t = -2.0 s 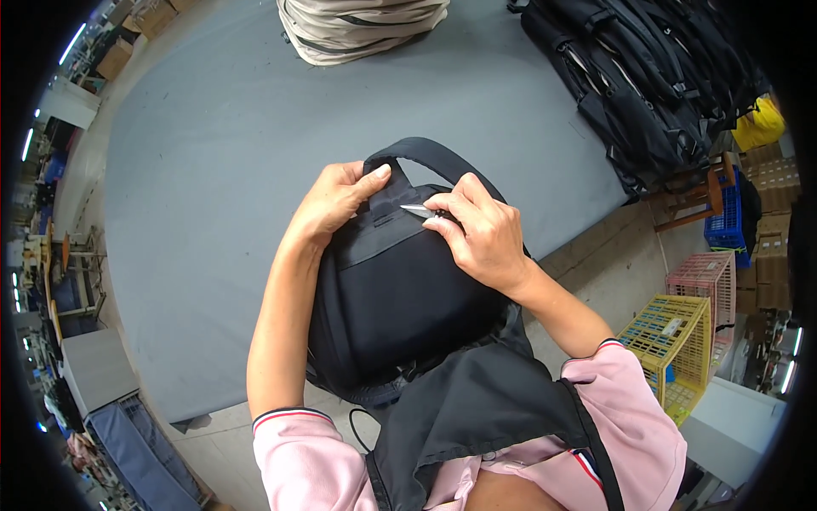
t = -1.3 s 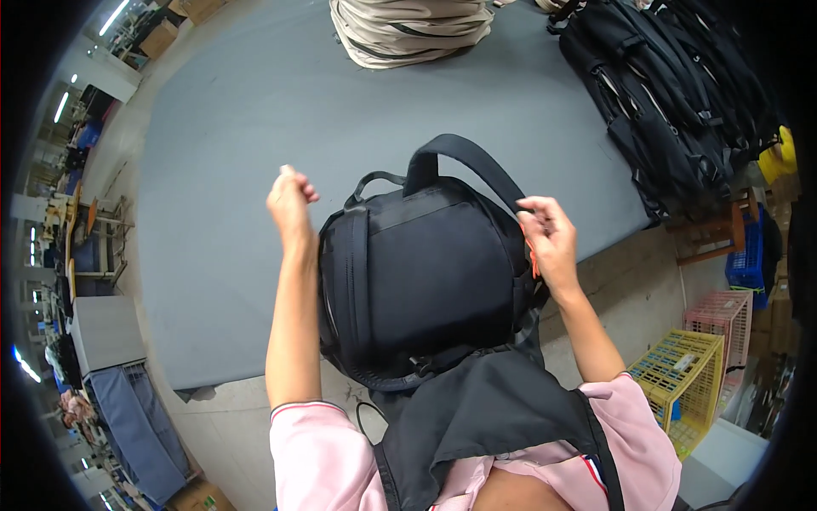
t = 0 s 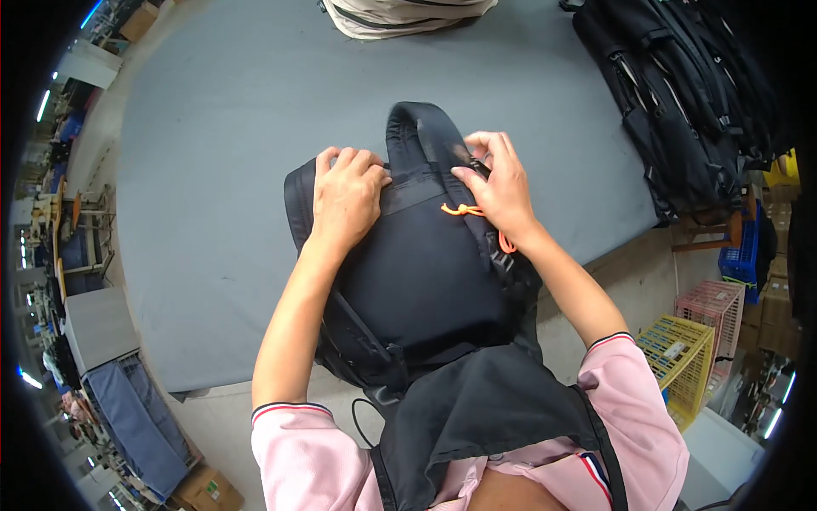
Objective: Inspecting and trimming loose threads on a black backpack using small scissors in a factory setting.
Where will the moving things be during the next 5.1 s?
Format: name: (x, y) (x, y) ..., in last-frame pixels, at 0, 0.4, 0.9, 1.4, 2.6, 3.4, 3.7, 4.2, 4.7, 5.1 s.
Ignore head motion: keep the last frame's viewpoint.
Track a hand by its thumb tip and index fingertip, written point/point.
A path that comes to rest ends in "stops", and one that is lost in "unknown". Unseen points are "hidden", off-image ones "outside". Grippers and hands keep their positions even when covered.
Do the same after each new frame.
black backpack: (419, 271) (415, 271) (418, 269) (412, 280) (426, 321) (393, 302) (394, 332) (398, 326) (406, 309) (413, 334)
small thread scissors with orange cord: (475, 164) (427, 182) (431, 183) (437, 185) (591, 257) (465, 300) (355, 317) (420, 291) (426, 340) (451, 325)
left hand: (385, 181)/(382, 172) (383, 183)/(376, 183) (391, 176)/(385, 177) (398, 170)/(394, 170) (202, 271)/(222, 255) (255, 234)/(277, 234) (265, 263)/(300, 250) (394, 361)/(374, 356) (421, 350)/(390, 332) (413, 375)/(393, 340)
right hand: (467, 164)/(469, 151) (434, 189)/(428, 169) (433, 192)/(434, 176) (440, 188)/(438, 178) (547, 267)/(553, 260) (418, 293)/(410, 287) (335, 320)/(322, 297) (391, 309)/(374, 301) (428, 328)/(418, 329) (423, 337)/(408, 319)

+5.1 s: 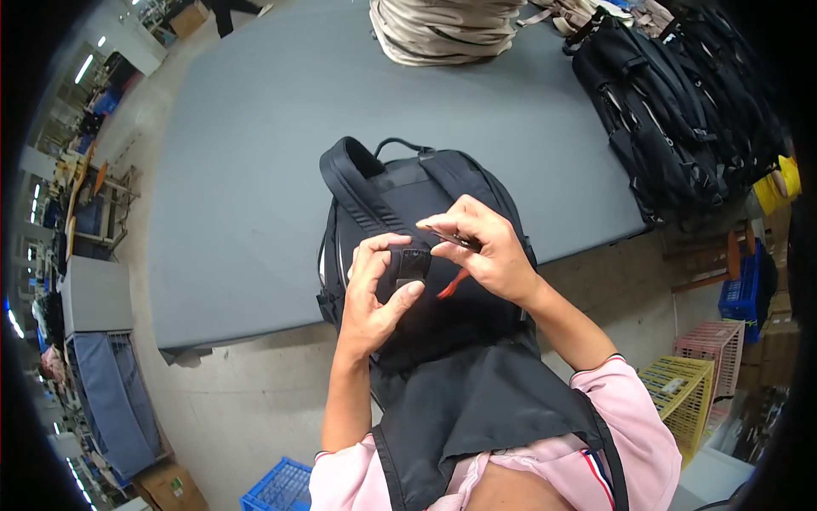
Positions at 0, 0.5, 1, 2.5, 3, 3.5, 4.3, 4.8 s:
black backpack: (428, 249) (428, 255) (433, 249) (419, 266) (415, 263) (412, 262) (402, 263) (416, 261)
small thread scissors with orange cord: (460, 240) (464, 274) (450, 260) (427, 250) (426, 296) (432, 297) (443, 271) (453, 242)
left hand: (424, 288)/(410, 262) (429, 290)/(408, 270) (435, 294)/(417, 266) (421, 325)/(402, 303) (418, 325)/(409, 299) (423, 327)/(413, 301) (440, 319)/(428, 295) (413, 353)/(396, 328)
right hand: (435, 252)/(426, 230) (444, 286)/(452, 286) (447, 269)/(449, 252) (406, 259)/(398, 268) (430, 305)/(430, 286) (437, 301)/(431, 285) (424, 280)/(442, 263) (449, 250)/(444, 237)

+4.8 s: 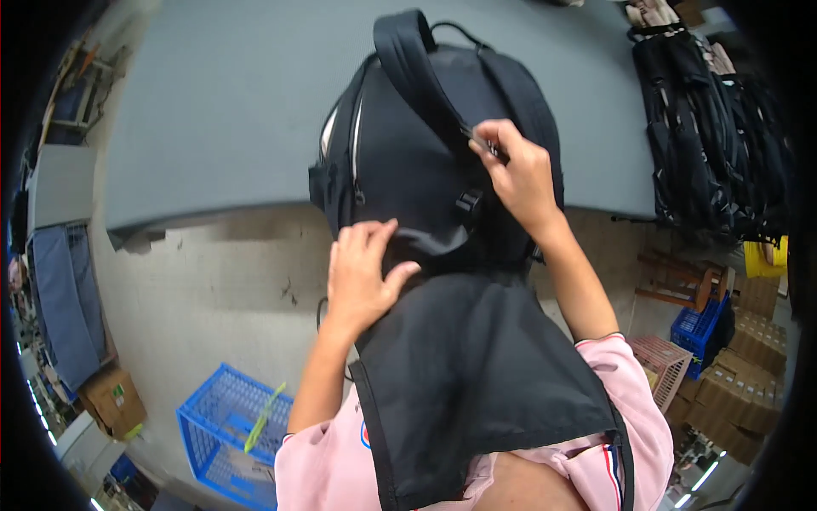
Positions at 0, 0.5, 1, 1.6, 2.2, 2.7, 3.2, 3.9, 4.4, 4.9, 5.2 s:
black backpack: (440, 156) (469, 148) (462, 86) (451, 89) (449, 94) (451, 97) (448, 95) (466, 83) (498, 86) (528, 95) (523, 104)
small thread scissors with orange cord: (490, 147) (571, 223) (582, 119) (459, 181) (450, 154) (484, 232) (486, 228) (468, 228) (450, 227) (534, 221) (530, 236)
left hand: (406, 264)/(393, 230) (374, 173)/(388, 194) (374, 101)/(382, 91) (397, 216)/(389, 209) (447, 247)/(447, 218) (447, 245)/(444, 219) (449, 246)/(444, 228) (429, 239)/(417, 226) (421, 234)/(406, 192) (505, 226)/(502, 196) (517, 235)/(518, 230)
right hand: (482, 154)/(483, 138) (561, 216)/(562, 219) (573, 111)/(574, 94) (435, 179)/(449, 161) (444, 166)/(445, 146) (479, 243)/(483, 216) (476, 238)/(479, 216) (453, 228)/(435, 212) (429, 238)/(419, 222) (520, 226)/(506, 217) (519, 244)/(505, 230)

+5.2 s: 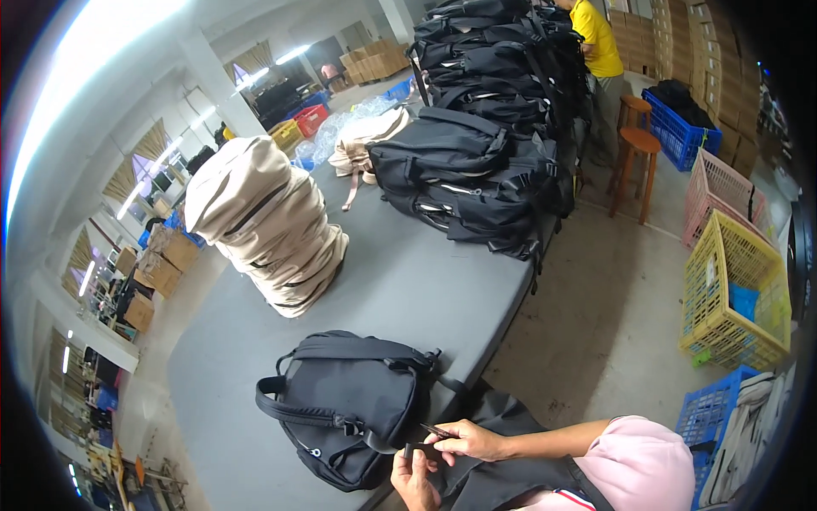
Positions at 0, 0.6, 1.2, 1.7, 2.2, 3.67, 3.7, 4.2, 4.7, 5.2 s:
black backpack: (351, 402) (340, 411) (342, 410) (342, 400) (336, 399) (346, 399) (345, 397) (340, 404) (353, 376) (354, 377)
small thread scissors with orange cord: (440, 433) (446, 434) (424, 450) (435, 402) (409, 394) (428, 405) (426, 405) (431, 403) (472, 386) (458, 393)
left hand: (420, 450)/(422, 444) (430, 459)/(427, 450) (419, 467)/(416, 459) (443, 438)/(430, 426) (433, 419)/(419, 405) (420, 420)/(390, 397) (420, 419)/(390, 397) (426, 423)/(397, 401) (387, 400)/(390, 400) (391, 399)/(394, 398)
right hand: (435, 446)/(425, 446) (442, 448)/(434, 450) (410, 454)/(412, 452) (419, 406)/(417, 398) (414, 398)/(408, 382) (434, 409)/(423, 396) (434, 409)/(422, 396) (433, 407)/(427, 396) (457, 390)/(463, 379) (442, 397)/(450, 402)

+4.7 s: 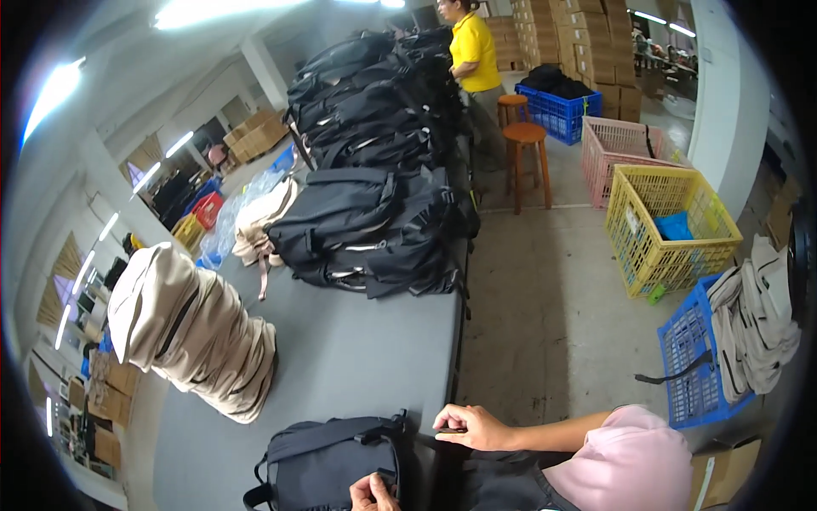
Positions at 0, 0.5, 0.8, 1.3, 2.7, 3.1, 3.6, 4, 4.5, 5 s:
black backpack: (332, 466) (333, 465) (333, 466) (334, 467) (333, 469) (336, 481) (334, 473) (340, 490) (335, 484) (330, 500)
small thread scissors with orange cord: (451, 431) (440, 442) (443, 433) (447, 437) (446, 432) (448, 435) (446, 438) (448, 443) (160, 435) (370, 465)
right hand: (438, 440)/(439, 427) (427, 453)/(437, 453) (425, 449)/(434, 451) (424, 454)/(438, 462) (427, 445)/(437, 455) (430, 445)/(440, 456) (428, 451)/(439, 462) (431, 454)/(438, 462) (151, 458)/(148, 438) (374, 470)/(361, 470)

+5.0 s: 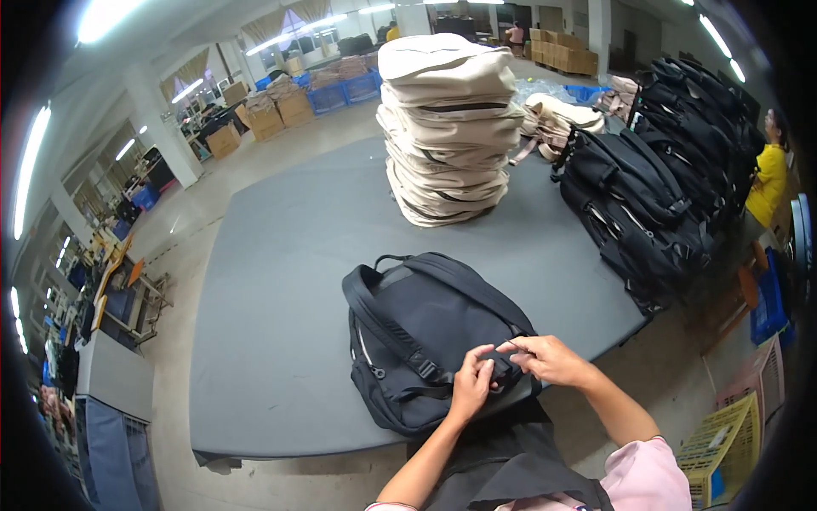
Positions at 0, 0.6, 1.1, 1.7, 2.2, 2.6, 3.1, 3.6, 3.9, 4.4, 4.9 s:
black backpack: (437, 339) (449, 337) (474, 331) (449, 337) (445, 335) (442, 337) (442, 335) (439, 339) (441, 342) (444, 338) (458, 343)
small thread scissors with orange cord: (513, 351) (540, 358) (537, 366) (552, 365) (538, 356) (539, 349) (518, 337) (520, 334) (520, 334) (537, 354) (536, 364)
left hand: (492, 361)/(491, 347) (517, 382)/(515, 349) (518, 384)/(520, 349) (519, 392)/(520, 351) (399, 142)/(373, 124) (477, 351)/(473, 323) unknown
right hand: (512, 358)/(501, 347) (527, 366)/(516, 361) (530, 377)/(515, 359) (529, 371)/(526, 358) (516, 367)/(515, 355) (517, 353)/(514, 344) (502, 343)/(497, 337) (508, 340)/(498, 335) (506, 338)/(500, 335) (522, 357)/(514, 351) (525, 361)/(523, 357)

